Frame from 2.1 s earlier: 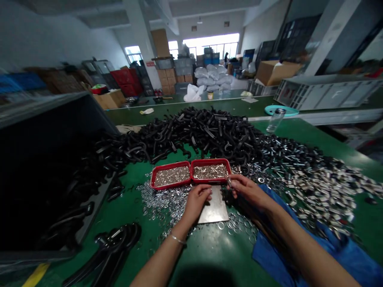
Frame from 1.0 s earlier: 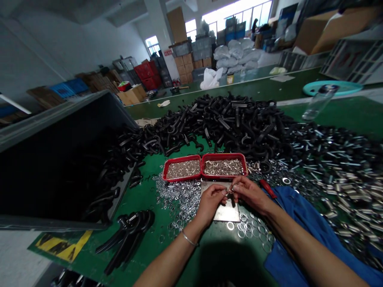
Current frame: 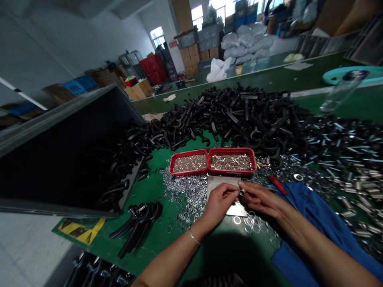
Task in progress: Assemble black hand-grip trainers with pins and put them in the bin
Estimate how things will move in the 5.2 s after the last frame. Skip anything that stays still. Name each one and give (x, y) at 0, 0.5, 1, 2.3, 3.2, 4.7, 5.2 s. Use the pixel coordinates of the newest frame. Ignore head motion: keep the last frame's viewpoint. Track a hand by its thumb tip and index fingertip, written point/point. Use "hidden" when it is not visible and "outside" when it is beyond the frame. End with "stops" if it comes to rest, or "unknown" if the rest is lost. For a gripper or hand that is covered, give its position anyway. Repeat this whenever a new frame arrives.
metal coil spring: (241, 192) (231, 190) (233, 188) (230, 203) (210, 192) (219, 197) (216, 176)
black grip handle with slotted head: hidden hidden (142, 172) (227, 214) (216, 203) (219, 200) (226, 198)
left hand: (238, 192)/(238, 190) (227, 201)/(234, 194) (139, 179)/(143, 176) (228, 217)/(229, 203) (215, 193)/(219, 193) (224, 199)/(226, 200) (223, 177)/(225, 181)
right hand: (240, 183)/(242, 191) (234, 188)/(232, 187) (233, 188)/(234, 184) (227, 200)/(228, 199) (225, 200)/(223, 197) (225, 201)/(221, 206) (314, 156)/(316, 160)

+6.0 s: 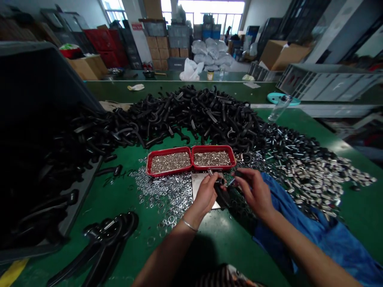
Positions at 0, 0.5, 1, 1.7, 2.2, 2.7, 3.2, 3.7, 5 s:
metal coil spring: (211, 173) (213, 173) (212, 172) (212, 171) (215, 175) (207, 174) (209, 188) (205, 189) (216, 188)
black grip handle with slotted head: (221, 194) (222, 194) (223, 192) (219, 186) (220, 189) (216, 191) (219, 212) (215, 202) (202, 193)
adjusting screw with black knob: (231, 182) (226, 182) (229, 186) (222, 186) (222, 186) (217, 187) (215, 201) (215, 198) (210, 202)
left hand: (219, 173)/(221, 177) (221, 173)/(224, 176) (220, 173)/(222, 178) (219, 175)/(220, 176) (220, 175)/(223, 174) (214, 177)/(215, 180) (216, 189)/(216, 192) (212, 191)/(214, 194) (205, 155)/(207, 154)
right hand: (238, 178)/(238, 171) (231, 181)/(234, 174) (233, 192)/(229, 187) (225, 187)/(224, 197) (225, 186)/(222, 199) (220, 193)/(221, 191) (222, 200)/(220, 210) (222, 206)/(224, 209) (253, 200)/(254, 199)

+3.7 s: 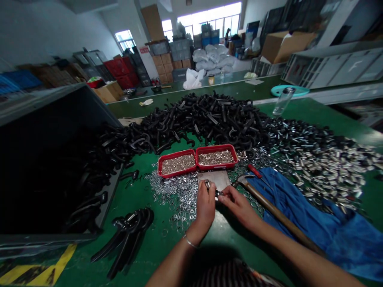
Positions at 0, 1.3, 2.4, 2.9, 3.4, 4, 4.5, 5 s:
metal coil spring: (208, 185) (220, 185) (219, 185) (217, 185) (226, 180) (229, 178) (227, 172) (222, 174)
black grip handle with slotted head: (218, 197) (207, 190) (213, 191) (210, 190) (222, 186) (228, 192) (230, 191) (227, 196)
black grip handle with hooked end: hidden hidden hidden hidden hidden hidden (207, 126) (227, 179)
adjusting screw with black knob: (218, 194) (225, 186) stops
wooden-handled hammer: hidden (252, 190) (241, 180) (259, 190) stops
left hand: (212, 185)/(214, 188) (207, 155)/(209, 154) (221, 200)/(214, 175) (219, 193)/(209, 176) (215, 187)/(210, 166) (197, 140)/(195, 138) (202, 135)/(198, 137) (214, 171)/(215, 177)
right hand: (220, 197)/(224, 201) (256, 194)/(258, 193) (243, 189)/(246, 193) (242, 180)/(240, 178) (225, 182)/(225, 180) (231, 174)/(227, 179) (229, 165)/(229, 172) (223, 172)/(226, 177)

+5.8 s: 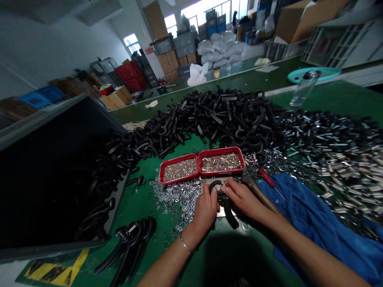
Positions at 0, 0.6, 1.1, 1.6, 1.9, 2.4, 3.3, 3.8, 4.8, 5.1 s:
metal coil spring: hidden hidden (228, 191) (228, 191) (228, 191) (228, 191) (228, 191) (223, 190) (213, 187) (214, 188)
black grip handle with slotted head: (229, 213) (220, 211) (219, 209) (219, 209) (219, 209) (219, 209) (225, 206) (224, 207) (210, 198) (210, 208)
black grip handle with hooked end: (213, 187) (213, 192) (201, 201) (201, 201) (201, 201) (201, 201) (205, 204) (206, 207) (213, 211) (212, 213)
wooden-handled hammer: (266, 201) (266, 201) (266, 201) (266, 201) (266, 201) (261, 199) (250, 194) (237, 218) (221, 218) (221, 218)
red-handled screwdriver: (267, 179) (267, 179) (267, 179) (267, 179) (267, 179) (267, 179) (267, 179) (267, 179) (233, 179) (221, 179)
left hand: (214, 188)/(214, 187) (222, 190)/(220, 190) (209, 163)/(210, 166) (210, 158)/(211, 158) (216, 186)/(215, 186) (220, 192)/(219, 194) (222, 208)/(223, 195) (222, 207)/(212, 185) (215, 204)/(211, 193) (215, 205)/(210, 194)
right hand: (222, 187)/(227, 194) (225, 186)/(225, 184) (221, 163)/(223, 162) (224, 153)/(223, 152) (236, 181)/(233, 181) (229, 182)/(231, 185) (253, 196)/(253, 191) (240, 210)/(241, 210) unknown

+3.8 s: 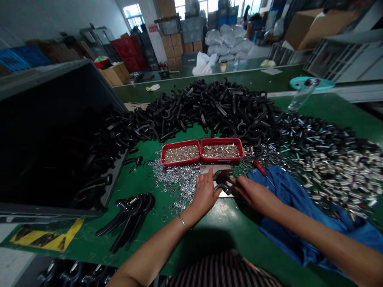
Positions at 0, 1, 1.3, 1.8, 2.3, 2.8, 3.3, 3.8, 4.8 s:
metal coil spring: (221, 175) (213, 171) stops
black grip handle with slotted head: (223, 188) (210, 180) (210, 188) stops
black grip handle with hooked end: (216, 177) (218, 184) (216, 186) (217, 188) (217, 187) (218, 188) (219, 187) (224, 188) (224, 188)
wooden-handled hammer: (242, 188) (235, 181) stops
red-handled screwdriver: (261, 169) (234, 163) (225, 162) (222, 167) (229, 164) (227, 171) (233, 155) (267, 163) (266, 166)
left hand: (220, 188)/(214, 168) (214, 185)/(211, 175) (215, 186)/(211, 176) (215, 186)/(210, 176) (215, 186)/(210, 177) (215, 186)/(210, 176) (215, 186)/(210, 176) (204, 170)/(206, 170) (198, 169)/(198, 170)

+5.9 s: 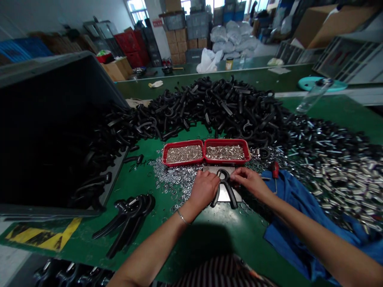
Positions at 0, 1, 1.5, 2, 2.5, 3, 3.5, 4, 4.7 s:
wooden-handled hammer: (260, 198) (260, 198) (260, 198) (260, 198) (265, 195) (268, 193) (232, 193) (262, 194) (271, 181)
left hand: (220, 182)/(219, 183) (202, 171)/(203, 171) (191, 163)/(192, 164) (189, 165)/(191, 167) (187, 157)/(188, 157) (179, 152)/(180, 154) (195, 158)/(196, 162) (219, 167)/(221, 170) (221, 171)/(221, 173)
right hand: (231, 175)/(232, 178) (222, 182)/(223, 182) (222, 182)/(223, 182) (223, 182)/(222, 182) (240, 187)/(235, 181) (269, 198)/(274, 197) (236, 190)/(243, 202) (255, 180)/(252, 193) (260, 184)/(257, 187)

